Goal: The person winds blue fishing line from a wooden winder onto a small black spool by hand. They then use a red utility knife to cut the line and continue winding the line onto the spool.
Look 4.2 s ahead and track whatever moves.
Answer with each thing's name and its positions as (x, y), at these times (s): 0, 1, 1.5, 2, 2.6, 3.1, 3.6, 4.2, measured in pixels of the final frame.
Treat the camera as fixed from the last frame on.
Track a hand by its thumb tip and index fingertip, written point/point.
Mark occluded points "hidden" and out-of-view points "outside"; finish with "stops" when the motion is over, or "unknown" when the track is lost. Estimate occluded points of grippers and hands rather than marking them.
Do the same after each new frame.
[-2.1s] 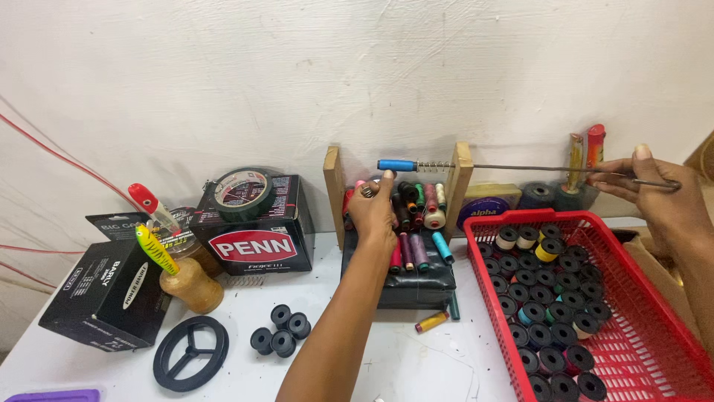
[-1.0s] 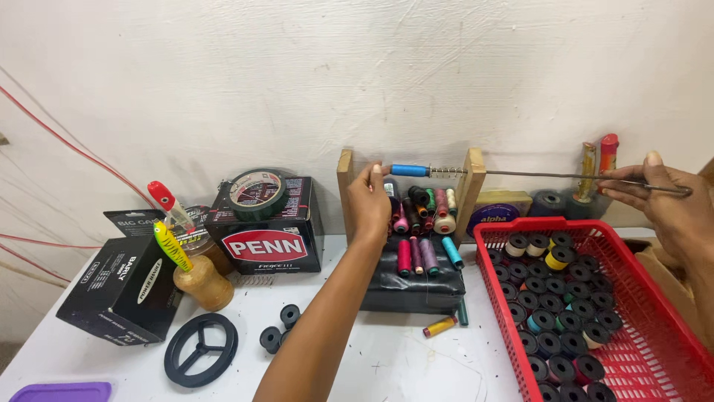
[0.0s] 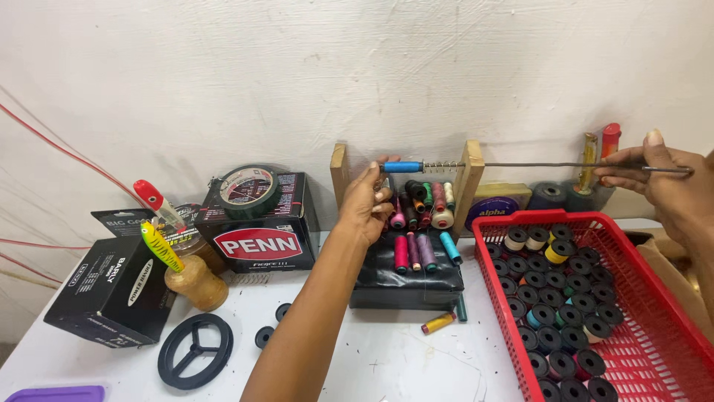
bent metal crank rod: (531, 165) (524, 165) (525, 165) (525, 163) (521, 162) (521, 166) (514, 164) (512, 166)
metal coil spring: hidden (362, 194) hidden hidden (379, 170) stops
left hand: (376, 161)/(386, 155) (366, 194)/(368, 179) (352, 198)/(373, 179) (350, 188)/(366, 186) (358, 176)/(365, 170) (354, 172)/(357, 156) (358, 176)/(356, 160) (366, 174)/(367, 177)
right hand: (648, 131)/(613, 162) (613, 151)/(600, 165) (623, 151)/(609, 165) (622, 148)/(606, 160) (605, 142)/(589, 158) (603, 148)/(587, 165) (589, 147)/(573, 161) (582, 141)/(564, 163)

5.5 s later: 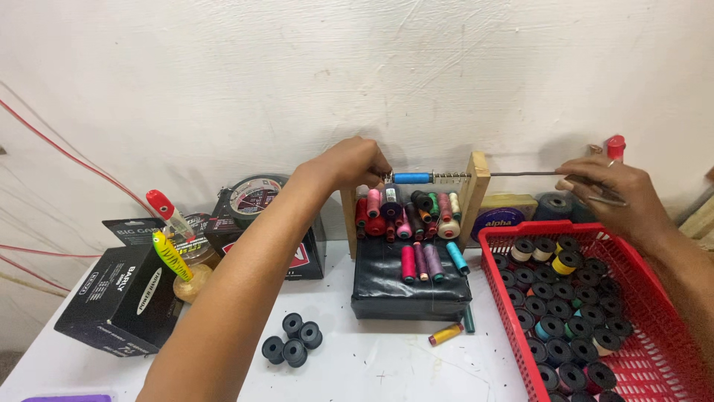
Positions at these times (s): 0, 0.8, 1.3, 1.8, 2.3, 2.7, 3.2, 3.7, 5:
bent metal crank rod: (513, 173) (499, 174) (493, 173) (471, 173) (458, 173) stops
left hand: (371, 187)/(368, 178) (384, 186)/(388, 184) (389, 184)/(390, 185) (386, 162)/(388, 154) (332, 245)/(341, 249) (306, 263)/(321, 267) (334, 273)/(342, 276) (340, 277)/(347, 279) (341, 286)/(348, 283)
right hand: (564, 188)/(559, 174) (555, 121)/(543, 156) (561, 203)/(543, 171) (568, 204)/(548, 178) (414, 197)/(421, 195) (431, 179)/(421, 178) (422, 184)/(423, 184) (419, 194)/(421, 191) (419, 173)/(418, 171)

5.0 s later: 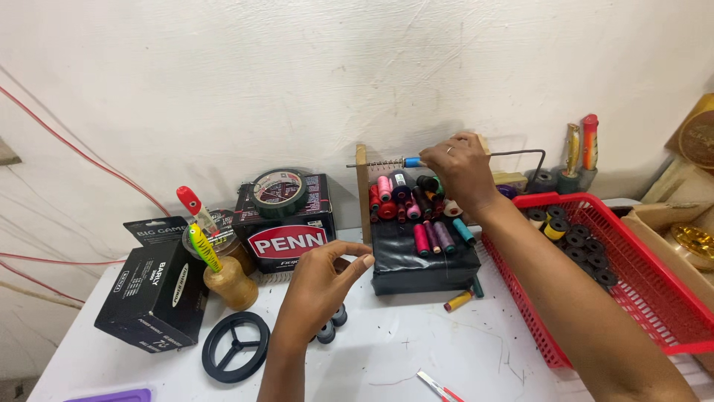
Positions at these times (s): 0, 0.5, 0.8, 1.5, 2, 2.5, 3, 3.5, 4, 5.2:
small black plastic spool: (325, 333) (325, 333) (325, 333) (325, 333) (325, 333) (325, 333) (325, 333) (325, 333) (325, 333) (349, 321)
left hand: (370, 259)/(373, 258) (372, 258)/(375, 259) (384, 255)/(386, 257) (427, 236)/(432, 239) (438, 268)/(441, 274) (431, 286)/(429, 296) (421, 310)/(420, 310) (420, 313)/(414, 319) (405, 314)/(407, 309) (345, 336)/(351, 308)
right hand: (422, 160)/(422, 157) (431, 153)/(436, 155) (436, 196)/(441, 205) (430, 257)/(425, 259) (438, 246)/(427, 253) (438, 248)/(437, 264) (426, 291)/(406, 271) (428, 307)/(418, 302) (429, 299)/(430, 297) (430, 293)/(427, 294)

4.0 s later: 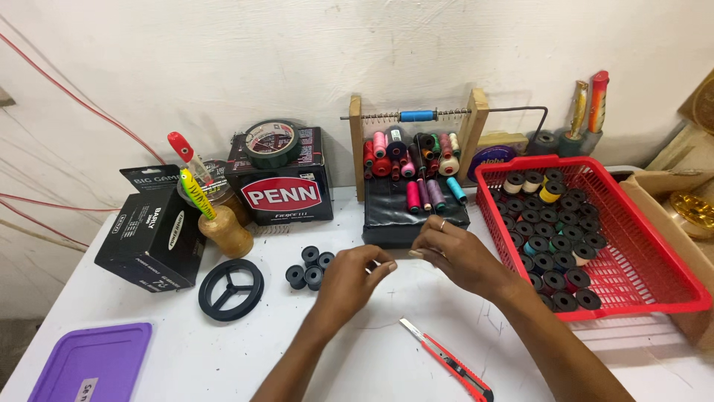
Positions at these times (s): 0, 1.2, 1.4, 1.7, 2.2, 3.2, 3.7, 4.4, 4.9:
small black plastic spool: (314, 278) (336, 271) (405, 256) (449, 247) (444, 260) (440, 235) (440, 236) (440, 245) (439, 246)
left hand: (390, 266)/(392, 262) (332, 285)/(339, 259) (403, 270)/(405, 242) (454, 258)/(449, 233) (443, 270)/(436, 252) (432, 244)/(435, 221) (435, 246)/(436, 224) (433, 243)/(439, 229) (434, 242)/(438, 231)
right hand: (415, 253)/(416, 252) (415, 246)/(413, 248) (437, 219)/(426, 226) (465, 207)/(458, 217) (468, 231)/(456, 248) (457, 246)/(461, 240) (455, 245)/(458, 235) stops

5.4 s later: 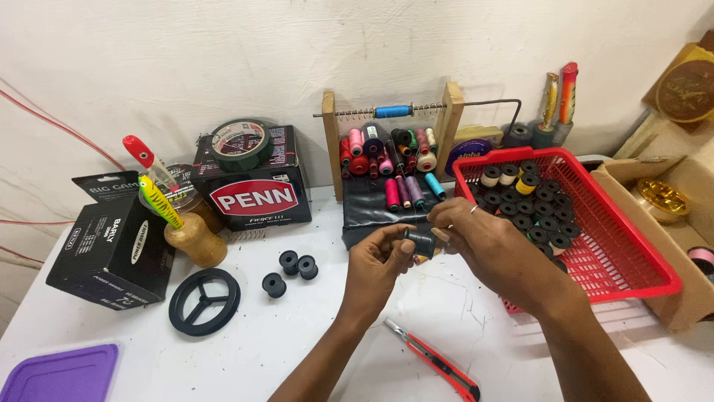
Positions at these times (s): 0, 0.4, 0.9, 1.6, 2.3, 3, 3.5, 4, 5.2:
small black plastic spool: (419, 242) (421, 242) (420, 243) (421, 237) (430, 256) (437, 265) (451, 273) (453, 278) (430, 243)
left hand: (413, 242)/(416, 229) (420, 244)/(415, 231) (419, 246)/(414, 234) (420, 247)/(416, 226) (428, 266)/(427, 247) (432, 271)/(429, 268) (451, 281)/(438, 282) (442, 273)/(435, 299) (418, 267)/(417, 222)
right hand: (444, 234)/(435, 228) (436, 229)/(428, 226) (432, 234)/(425, 226) (436, 228)/(432, 224) (442, 231)/(431, 234) (488, 246)/(413, 238) (504, 221)/(431, 263) (505, 222)/(435, 267) (429, 268)/(433, 226)

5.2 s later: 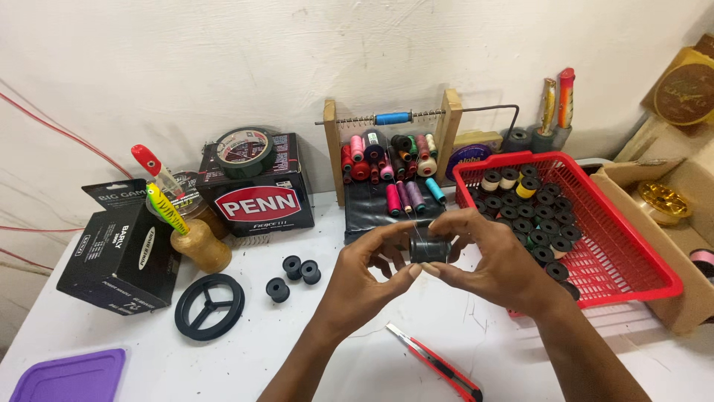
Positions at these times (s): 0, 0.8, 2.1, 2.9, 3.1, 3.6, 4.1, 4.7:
small black plastic spool: (430, 246) (419, 283) (413, 293) (426, 315) (424, 315) (397, 285) (424, 306) hidden
red utility knife: (436, 362) (436, 362) hidden (499, 360) (501, 364) (477, 317) (477, 317) hidden
left hand: (418, 269)/(416, 225) (411, 298)/(403, 291) (400, 304)/(398, 306) (412, 321)/(406, 324) (411, 323)/(405, 324) (388, 301)/(387, 303) (414, 320)/(409, 324) (419, 320)/(415, 316)
right hand: (429, 270)/(433, 229) (416, 291)/(427, 285) (445, 296)/(440, 288) (407, 272)/(400, 262) (403, 279)/(396, 270) (400, 313)/(396, 312) (423, 296)/(419, 295) (415, 305)/(410, 303)

